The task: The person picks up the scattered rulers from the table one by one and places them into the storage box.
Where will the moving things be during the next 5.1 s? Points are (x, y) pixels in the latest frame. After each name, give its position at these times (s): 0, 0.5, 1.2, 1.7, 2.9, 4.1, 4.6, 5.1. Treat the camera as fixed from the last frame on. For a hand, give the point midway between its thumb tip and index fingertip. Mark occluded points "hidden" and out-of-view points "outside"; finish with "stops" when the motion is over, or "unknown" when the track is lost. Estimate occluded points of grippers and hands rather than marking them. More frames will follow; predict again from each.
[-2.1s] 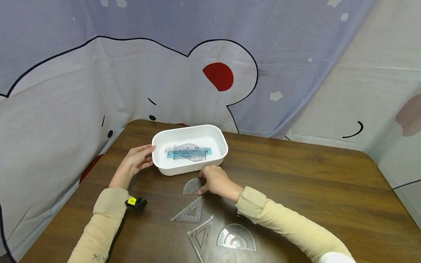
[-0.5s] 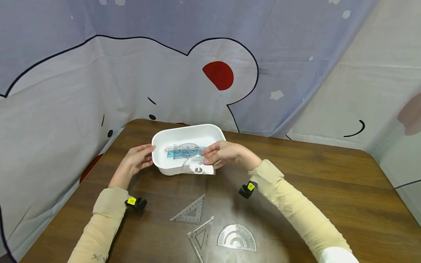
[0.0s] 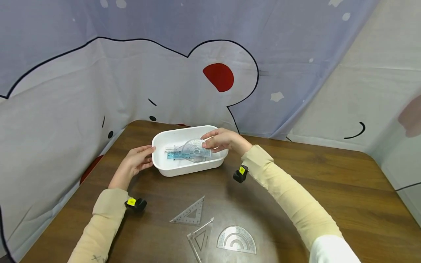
right hand: (200, 143) (195, 144) (199, 146) (197, 146) (198, 173) (192, 209) (192, 211) (195, 211)

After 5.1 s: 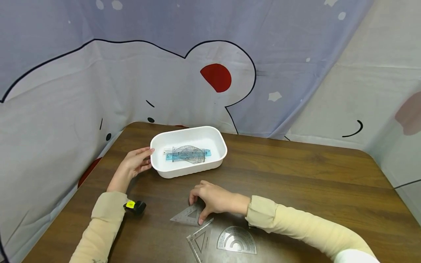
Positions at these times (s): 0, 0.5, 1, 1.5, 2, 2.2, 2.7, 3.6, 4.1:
small clear triangle ruler: (191, 215) (191, 209) (193, 205) (191, 189) (188, 162) (186, 154) stops
right hand: (194, 212) (194, 204) (197, 197) (195, 183) (192, 161) (191, 154) (189, 147) (192, 153) (193, 154)

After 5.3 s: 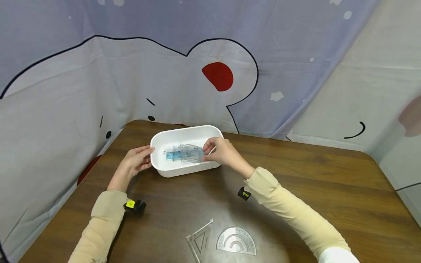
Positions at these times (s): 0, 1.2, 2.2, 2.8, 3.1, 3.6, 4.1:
long clear triangle ruler: (199, 242) (199, 242) (199, 240) (200, 240) (200, 238) (199, 234) (197, 228)
right hand: (201, 155) (202, 205) (200, 233) (202, 235) (203, 229) (206, 222) (206, 218)

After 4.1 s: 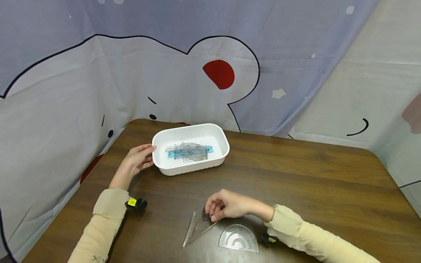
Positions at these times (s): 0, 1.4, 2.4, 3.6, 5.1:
long clear triangle ruler: (199, 226) (190, 167) (188, 149) (190, 152) (190, 152)
right hand: (208, 216) (200, 166) (197, 144) (198, 144) (209, 153)

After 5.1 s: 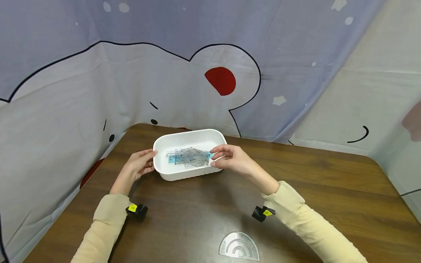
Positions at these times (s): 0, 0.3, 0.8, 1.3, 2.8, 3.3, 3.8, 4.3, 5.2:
clear protractor with arc cutouts: (239, 247) (239, 247) (239, 247) (239, 247) (238, 247) (238, 247) (239, 247) (239, 245) (233, 227)
right hand: (210, 158) (215, 172) (227, 192) (237, 212) (233, 244) (234, 244) (235, 244) (235, 238) (234, 215)

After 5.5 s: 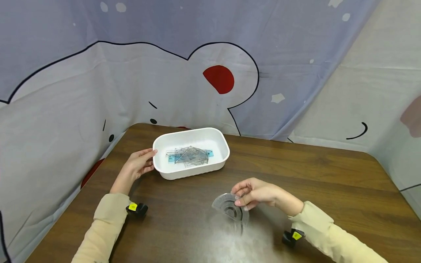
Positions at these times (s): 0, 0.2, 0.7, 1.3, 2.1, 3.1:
clear protractor with arc cutouts: (231, 208) (228, 196) (220, 176) (208, 156) (198, 153) (196, 155)
right hand: (231, 199) (227, 187) (219, 168) (210, 149) (203, 144) (201, 146)

